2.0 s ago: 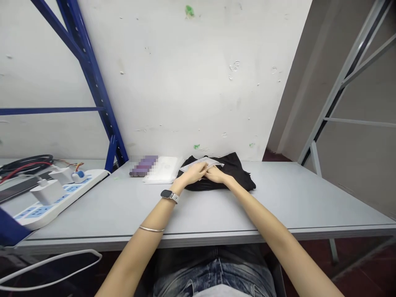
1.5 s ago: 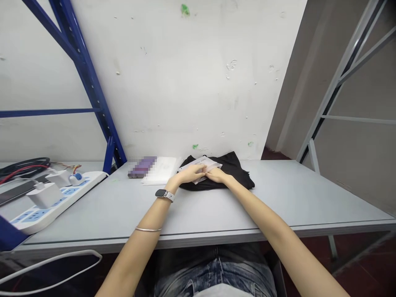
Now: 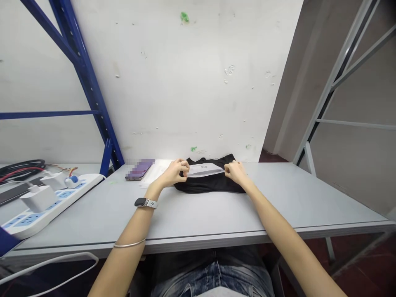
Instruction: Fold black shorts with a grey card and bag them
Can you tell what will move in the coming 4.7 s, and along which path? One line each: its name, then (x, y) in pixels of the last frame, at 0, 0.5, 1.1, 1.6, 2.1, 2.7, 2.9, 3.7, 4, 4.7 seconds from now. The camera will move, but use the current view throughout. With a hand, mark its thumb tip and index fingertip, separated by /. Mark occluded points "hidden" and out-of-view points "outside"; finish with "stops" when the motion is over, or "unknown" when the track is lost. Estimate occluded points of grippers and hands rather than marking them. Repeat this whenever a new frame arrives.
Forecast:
frosted logo bag with black shorts: (205, 170) (205, 175) (208, 177) (217, 176) (234, 175) (260, 173) stops
black shorts: hidden hidden hidden hidden (213, 175) (207, 176) (208, 176) (212, 175) (210, 175) (204, 176)
left hand: (184, 177)/(184, 180) (205, 170)/(206, 165) (203, 173)/(203, 167) (203, 168)/(204, 161) (202, 177)/(202, 172) (183, 182)/(183, 181) (183, 176)/(183, 176) (181, 169)/(179, 172) (179, 159)/(180, 156) (175, 172)/(173, 174)
right hand: (227, 172)/(226, 175) (206, 170)/(204, 163) (212, 171)/(214, 165) (226, 170)/(225, 168) unknown

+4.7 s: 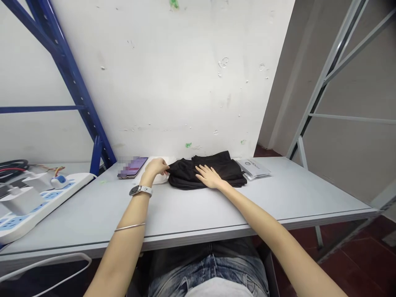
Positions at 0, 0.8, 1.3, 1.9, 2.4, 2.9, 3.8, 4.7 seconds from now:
frosted logo bag: (147, 167) (147, 167) (147, 167) (147, 167) (147, 167) (147, 167) (167, 167) hidden
black shorts: (199, 172) (204, 169) (205, 168) (215, 167) (212, 169) (205, 171) stops
left hand: (170, 169)/(167, 172) (199, 158)/(198, 159) (192, 166)/(187, 154) (211, 162)/(210, 152) (210, 169)/(207, 163) (172, 166)/(170, 168) (177, 163)/(178, 165) unknown
right hand: (196, 175)/(196, 167) (210, 160)/(210, 152) (214, 157)/(215, 150) (224, 151)/(225, 147) (218, 155)/(219, 151) (188, 183)/(192, 167) (195, 172)/(195, 165) (199, 176)/(194, 168)

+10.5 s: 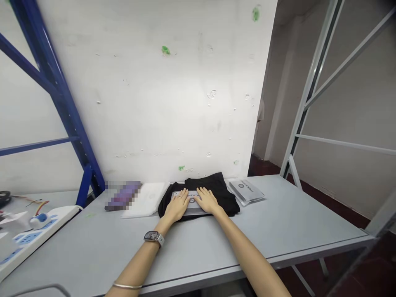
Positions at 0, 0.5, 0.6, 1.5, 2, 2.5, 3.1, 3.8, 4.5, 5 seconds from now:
frosted logo bag: (192, 202) (194, 207) (192, 208) (240, 190) stops
black shorts: hidden hidden hidden (203, 198) (203, 198) (203, 198) (200, 202) (203, 204) (198, 198) (194, 201)
left hand: (189, 198)/(187, 191) (185, 197)/(181, 192) (184, 197)/(180, 191) (184, 198)/(183, 192) (190, 200)/(191, 192) (185, 220)/(184, 214) (176, 218)/(180, 212) unknown
right hand: (194, 196)/(197, 189) (203, 195)/(204, 192) (204, 196)/(205, 198) (255, 186)/(259, 187) (232, 187)/(233, 180) (231, 184)/(232, 176) (225, 202)/(220, 202) (233, 199)/(233, 200) (219, 185)/(218, 178) (190, 205)/(191, 195)

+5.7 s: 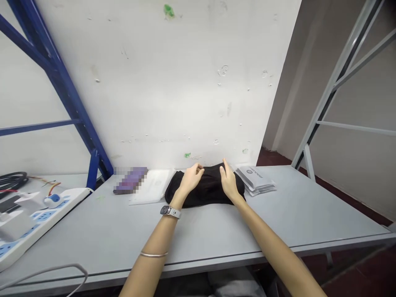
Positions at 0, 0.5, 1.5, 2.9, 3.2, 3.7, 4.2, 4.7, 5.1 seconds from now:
frosted logo bag: (152, 186) (152, 186) (152, 186) (165, 178) (176, 183) (176, 184) (181, 183) (188, 182) (182, 185)
black shorts: (210, 181) (206, 183) (220, 180) (209, 183) (209, 184) (208, 185) (207, 183) (202, 184) hidden
left hand: (204, 171)/(205, 172) (198, 186)/(195, 178) (216, 176)/(216, 172) (177, 180)/(179, 183) (189, 185)/(190, 187) (191, 183)/(195, 184) (195, 181)/(200, 182) (202, 184)/(206, 181) (200, 187)/(204, 189)
right hand: (221, 168)/(222, 159) (208, 180)/(208, 172) (229, 164)/(229, 160) (196, 189)/(200, 179) (196, 200)/(199, 180) (199, 195)/(194, 183) (197, 187)/(193, 180) (198, 189)/(193, 182) (203, 195)/(198, 185)

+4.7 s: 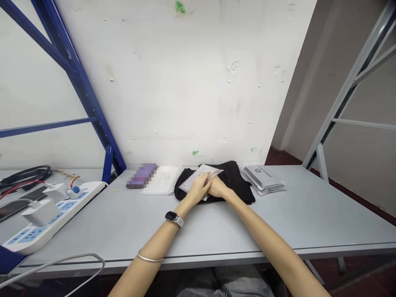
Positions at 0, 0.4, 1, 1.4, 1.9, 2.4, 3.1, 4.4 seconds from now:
frosted logo bag: (200, 177) (198, 179) (199, 177) (199, 177) (213, 176) (214, 175) (207, 180) (212, 184)
left hand: (210, 181)/(214, 179) (208, 184)/(212, 186) (206, 181)/(212, 176) (209, 183)/(215, 181) (198, 189)/(199, 189) (198, 188)/(199, 193) (179, 184)/(184, 186) (206, 182)/(207, 175)
right hand: (206, 185)/(201, 179) (211, 192)/(206, 182) (201, 185)/(197, 182) (206, 184)/(201, 181) (213, 187)/(212, 187) (210, 185)/(207, 187) (231, 189)/(227, 189) (220, 175)/(222, 170)

